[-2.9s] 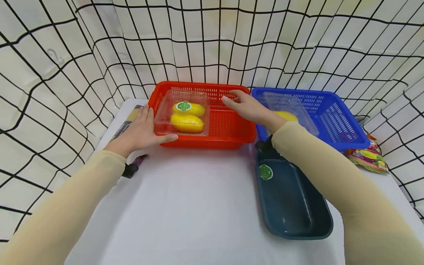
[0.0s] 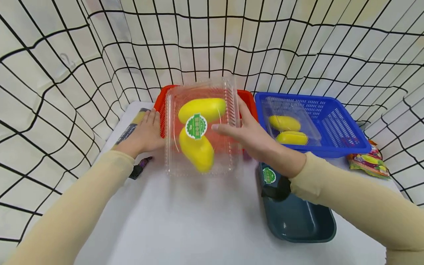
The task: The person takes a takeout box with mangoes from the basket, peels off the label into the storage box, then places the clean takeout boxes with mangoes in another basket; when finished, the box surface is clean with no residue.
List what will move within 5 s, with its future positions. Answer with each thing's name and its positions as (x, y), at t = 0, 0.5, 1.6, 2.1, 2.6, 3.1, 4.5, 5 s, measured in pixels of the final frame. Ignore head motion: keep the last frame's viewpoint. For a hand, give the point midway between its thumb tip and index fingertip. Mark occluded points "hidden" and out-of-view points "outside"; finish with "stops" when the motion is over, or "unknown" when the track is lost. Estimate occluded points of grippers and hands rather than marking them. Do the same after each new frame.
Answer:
clear takeout box with two mangoes: (202, 127) (208, 192) (211, 195) (210, 195) (212, 192) (214, 190) (213, 196) (213, 201)
round green label sticker: (196, 127) (203, 186) (213, 185) (212, 186) (213, 183) (215, 181) (214, 186) (213, 192)
left hand: (161, 125) (162, 125) (163, 125) (163, 125) (162, 125) (185, 146) (200, 184) (199, 186)
right hand: (215, 108) (222, 164) (226, 178) (229, 176) (226, 172) (228, 171) (220, 194) (220, 196)

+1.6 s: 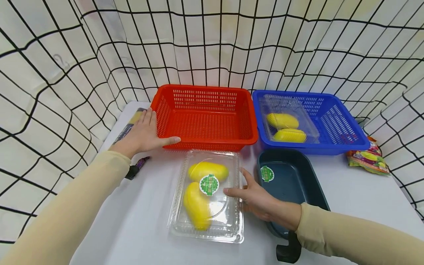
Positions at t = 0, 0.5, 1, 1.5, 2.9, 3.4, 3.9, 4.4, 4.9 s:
round green label sticker: (209, 185) (208, 185) (209, 183) (211, 180) (210, 185) (208, 192) (210, 193) (211, 186) (211, 183)
left hand: (159, 125) (159, 125) (159, 125) (181, 146) (196, 184) (195, 185) (196, 192) (196, 187) (193, 184)
right hand: (223, 177) (225, 175) (223, 172) (224, 170) (216, 194) (217, 195) (218, 192) (215, 187) (214, 185)

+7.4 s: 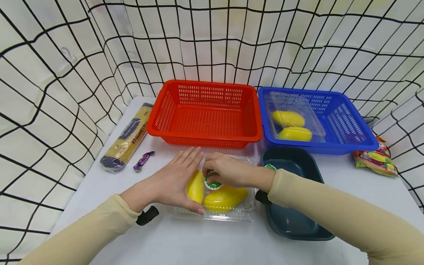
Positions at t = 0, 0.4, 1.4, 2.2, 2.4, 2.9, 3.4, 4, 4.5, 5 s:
round green label sticker: (213, 181) (213, 180) (216, 178) (250, 161) (270, 161) (280, 188) (276, 190) stops
right hand: (199, 181) (198, 177) (202, 172) (247, 153) (265, 154) (272, 180) (267, 183) stops

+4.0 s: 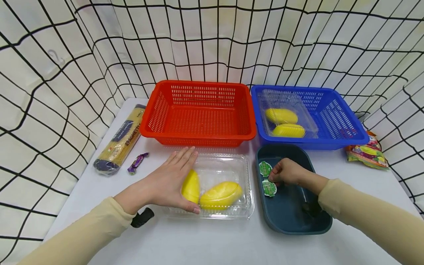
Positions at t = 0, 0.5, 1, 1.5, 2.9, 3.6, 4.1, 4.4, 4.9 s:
right hand: (261, 181) (261, 180) (262, 181) (253, 160) (209, 181) (210, 164) (213, 164) (216, 170) (220, 172)

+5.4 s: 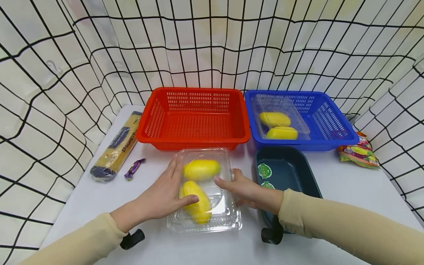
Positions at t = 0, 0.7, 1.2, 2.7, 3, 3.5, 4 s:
clear takeout box with two mangoes: (204, 190) (203, 186) (203, 187) (212, 186) (220, 189) (277, 138) (348, 85)
right hand: (215, 175) (215, 166) (216, 164) (226, 163) (234, 162) (292, 117) (373, 75)

